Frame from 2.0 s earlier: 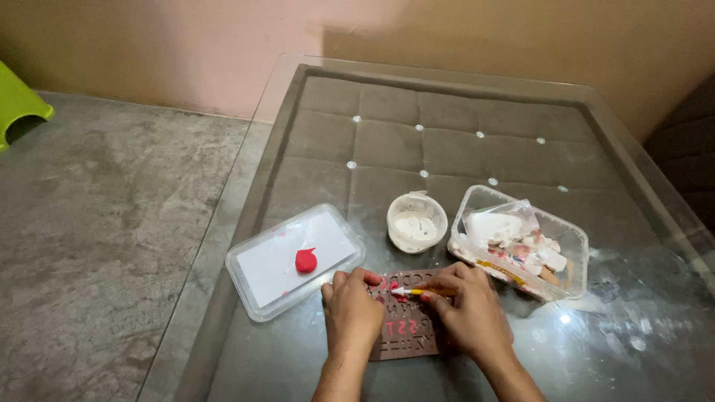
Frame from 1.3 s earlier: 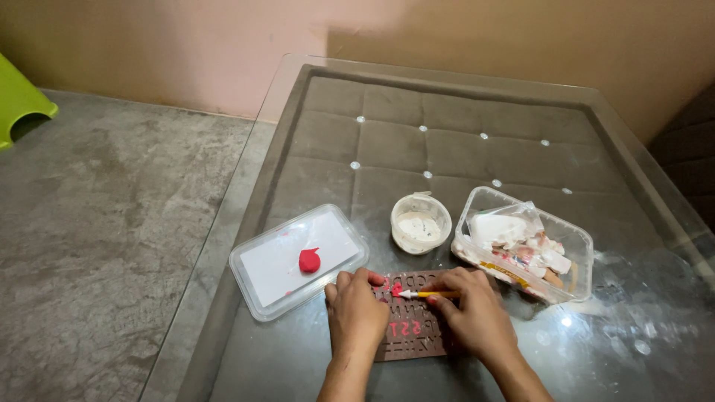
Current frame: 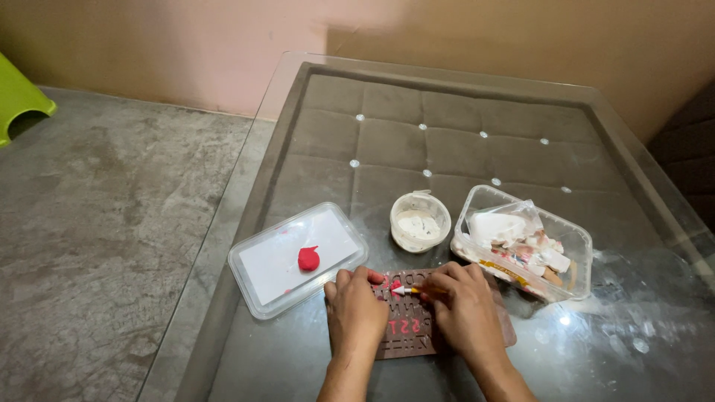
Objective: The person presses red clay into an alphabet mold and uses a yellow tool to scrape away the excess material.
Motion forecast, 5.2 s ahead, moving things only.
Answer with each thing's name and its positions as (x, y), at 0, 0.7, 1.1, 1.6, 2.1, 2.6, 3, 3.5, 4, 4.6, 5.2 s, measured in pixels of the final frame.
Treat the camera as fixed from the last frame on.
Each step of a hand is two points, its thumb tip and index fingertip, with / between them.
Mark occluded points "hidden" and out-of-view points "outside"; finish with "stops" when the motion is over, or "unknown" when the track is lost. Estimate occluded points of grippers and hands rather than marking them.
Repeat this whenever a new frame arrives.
yellow sculpting tool with white tip: (418, 290) (421, 291) (423, 298) (417, 277) (400, 294) (442, 277) (441, 275) (440, 277) (443, 273) (447, 273) (545, 246)
left hand: (374, 306)/(376, 282) (373, 305)/(377, 282) (373, 304)/(375, 282) (374, 304)/(377, 283) (374, 300)/(377, 282) (395, 293)/(376, 280) (393, 290)/(374, 279) (395, 302)/(374, 283) (393, 285)/(376, 282) (413, 272)/(419, 274) (402, 245)/(418, 240)
right hand: (430, 296)/(426, 287) (425, 298)/(421, 282) (428, 305)/(426, 291) (423, 281)/(422, 273) (404, 304)/(404, 283) (430, 282)/(426, 279) (427, 281)/(425, 278) (431, 284)/(427, 281) (432, 283)/(425, 275) (437, 283)/(431, 269) (530, 258)/(517, 244)

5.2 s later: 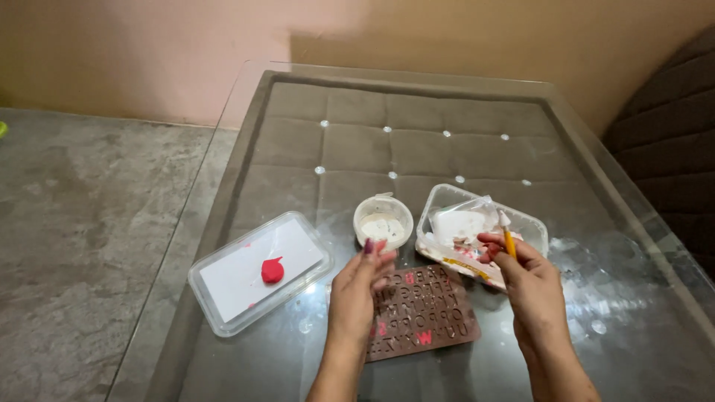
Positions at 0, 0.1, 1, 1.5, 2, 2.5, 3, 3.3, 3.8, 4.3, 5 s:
yellow sculpting tool with white tip: (508, 239) (508, 243) (514, 252) (532, 186) (466, 171) (392, 202) (420, 253) (412, 275) (413, 295) (424, 282) (465, 254)
large lump of red clay: (271, 270) (271, 270) (271, 270) (271, 270) (271, 270) (318, 269) (307, 249) (381, 278) (393, 294) (383, 279) (238, 268)
clear rectangular tub of craft supplies: (481, 239) (481, 239) (491, 254) stops
left hand: (369, 247)/(386, 241) (360, 245)/(378, 227) (355, 240)/(372, 228) (339, 240)/(368, 227) (307, 246)/(334, 228) (330, 280)/(313, 256) (309, 250)/(307, 254) (375, 266)/(386, 269) (387, 284)/(401, 296) (388, 270)/(397, 285) (297, 262)/(277, 249)
right hand: (495, 252)/(483, 239) (492, 252)/(483, 240) (506, 262)/(509, 258) (521, 200)/(512, 211) (462, 198)/(448, 192) (392, 236)/(381, 230) (399, 266)/(395, 266) (390, 294)/(387, 273) (410, 303)/(401, 279) (405, 283)/(405, 275) (436, 271)/(423, 256)

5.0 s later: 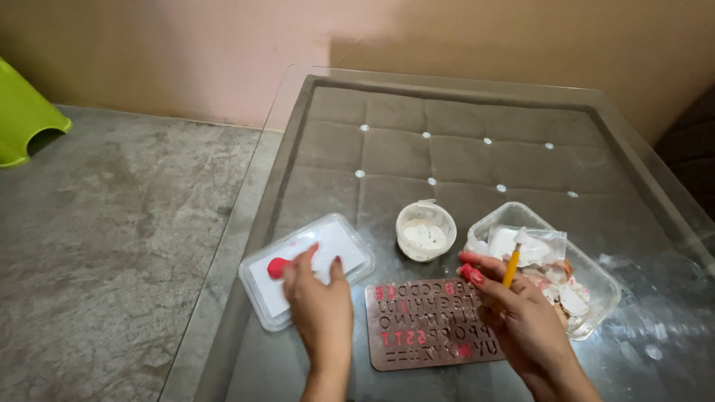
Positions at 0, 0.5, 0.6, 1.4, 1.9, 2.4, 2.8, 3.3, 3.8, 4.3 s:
yellow sculpting tool with white tip: (513, 265) (509, 283) (502, 284) (481, 234) (414, 220) (458, 217) (519, 275) (535, 293) (507, 292) (483, 299)
small piece of red clay: (467, 271) (469, 283) (469, 287) (450, 237) (418, 231) (444, 231) (461, 284) (495, 295) (479, 302) (455, 311)
left hand: (338, 265)/(318, 250) (453, 276)/(465, 279) (451, 278)/(460, 278) (375, 245)/(393, 238) (332, 237)/(356, 233) (360, 247)/(376, 244) (443, 287)/(445, 284) (440, 295)/(443, 285) (442, 309)/(448, 303) (442, 304)/(456, 316)
right hand: (481, 281)/(466, 265) (478, 285)/(462, 271) (470, 297)/(459, 270) (456, 236)/(450, 228) (419, 228)/(421, 222) (445, 227)/(444, 220) (486, 282)/(470, 284) (506, 299)/(490, 299) (485, 302)/(470, 303) (461, 310)/(457, 302)

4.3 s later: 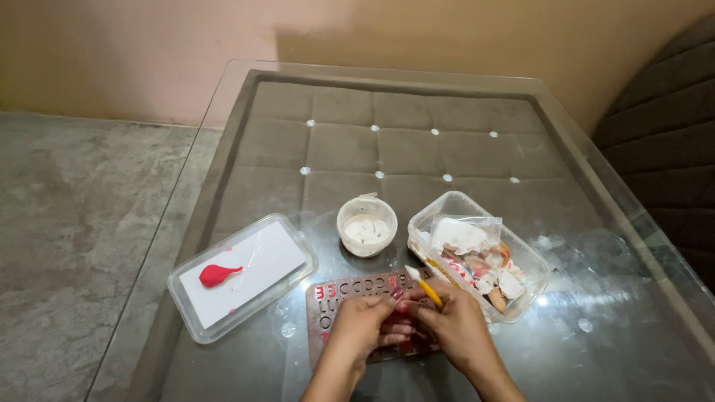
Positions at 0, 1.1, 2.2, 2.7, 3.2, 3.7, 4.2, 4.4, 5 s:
yellow sculpting tool with white tip: (429, 290) (434, 304) (439, 293) (428, 292) (425, 293) (430, 307) stops
left hand: (391, 298)/(405, 309) (393, 293)/(400, 304) (344, 298)/(351, 295) (398, 303)/(394, 299) (401, 302)/(385, 288) (404, 297)/(386, 291) (403, 298)/(386, 292) (386, 289)/(383, 289) (399, 320)/(389, 300)
right hand: (407, 303)/(405, 295) (406, 306)/(405, 290) (425, 308)/(427, 301) (413, 314)/(434, 296) (433, 293)/(438, 303) (440, 316)/(428, 300) stops

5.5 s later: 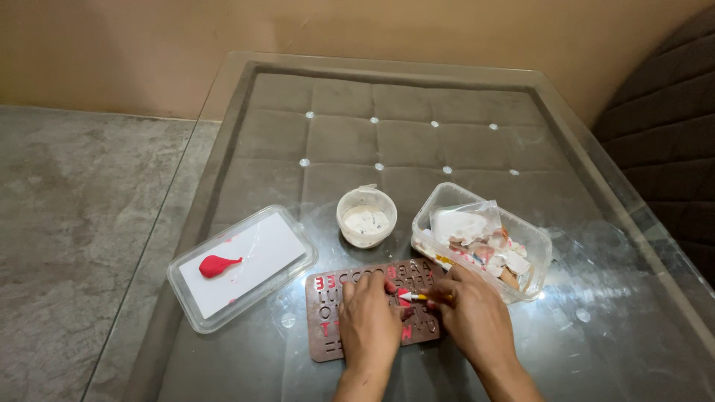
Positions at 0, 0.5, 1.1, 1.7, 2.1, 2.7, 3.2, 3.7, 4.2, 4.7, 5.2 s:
yellow sculpting tool with white tip: (423, 297) (425, 302) (423, 296) (422, 305) (419, 310) (436, 282) (430, 287) (429, 286) (417, 283) (439, 269) (491, 245)
small piece of red clay: (403, 296) (403, 296) (403, 296) (403, 296) (403, 296) (403, 296) (403, 296) (402, 291) (397, 288) (349, 292) (363, 258)
left hand: (399, 311)/(387, 292) (398, 314)/(388, 287) (397, 313)/(389, 290) (386, 316)/(388, 293) (383, 317)/(388, 294) (380, 305)/(390, 288) (362, 286)/(368, 277) (364, 290)/(370, 282) (345, 284)/(349, 276) (348, 294)/(341, 285) (365, 266)/(353, 257)
right hand: (432, 303)/(432, 290) (436, 308)/(432, 292) (433, 301)/(431, 288) (431, 311)/(428, 297) (429, 315)/(425, 301) (421, 301)/(429, 288) (416, 300)/(420, 291) (415, 304)/(418, 290) (414, 290)/(416, 279) (418, 273)/(416, 270) (465, 252)/(453, 239)

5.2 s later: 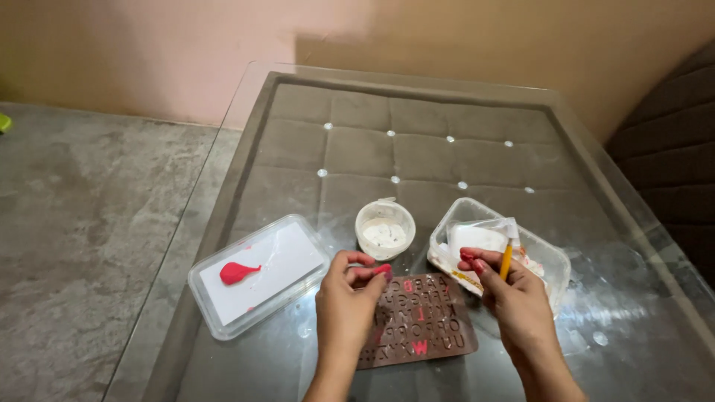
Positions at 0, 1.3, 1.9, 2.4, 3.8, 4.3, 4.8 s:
yellow sculpting tool with white tip: (506, 261) (462, 280) (449, 284) (439, 292) (503, 308) (460, 297) (453, 297)
small piece of red clay: (383, 269) (388, 303) (415, 298) (418, 295) (452, 291) (430, 308) (432, 307)
brown alphabet mold: (401, 320) (385, 324) (375, 341) stops
left hand: (382, 277)/(370, 268) (380, 299)/(385, 301) (399, 293)/(405, 292) (407, 294)/(419, 298) (356, 286)/(358, 287) (374, 312)/(353, 316) (371, 311)/(361, 313)
right hand: (480, 267)/(468, 254) (458, 293)/(461, 286) (427, 299)/(426, 290) (425, 303)/(424, 286) (481, 303)/(467, 304) (431, 307)/(435, 301) (435, 306)/(429, 302)

